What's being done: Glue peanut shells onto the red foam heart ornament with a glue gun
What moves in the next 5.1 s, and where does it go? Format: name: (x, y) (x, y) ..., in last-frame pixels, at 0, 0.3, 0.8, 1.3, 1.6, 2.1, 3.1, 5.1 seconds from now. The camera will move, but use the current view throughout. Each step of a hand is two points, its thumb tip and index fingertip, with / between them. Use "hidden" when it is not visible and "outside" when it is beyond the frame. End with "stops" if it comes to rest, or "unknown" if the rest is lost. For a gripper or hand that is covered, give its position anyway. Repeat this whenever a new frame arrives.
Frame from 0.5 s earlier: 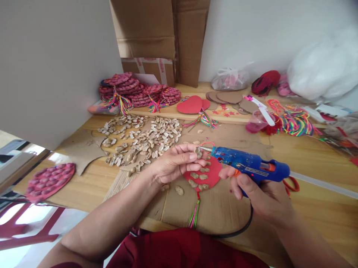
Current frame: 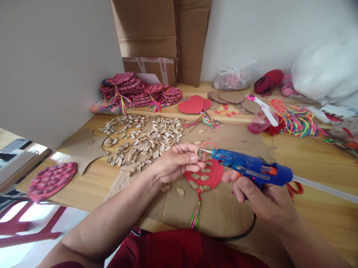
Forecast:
left hand: (201, 158)/(200, 154) (200, 158)/(201, 154) (201, 157)/(201, 155) (200, 157)/(201, 155) (199, 157)/(200, 154) (199, 157)/(198, 154) (198, 154)/(200, 149) (194, 154)/(194, 149)

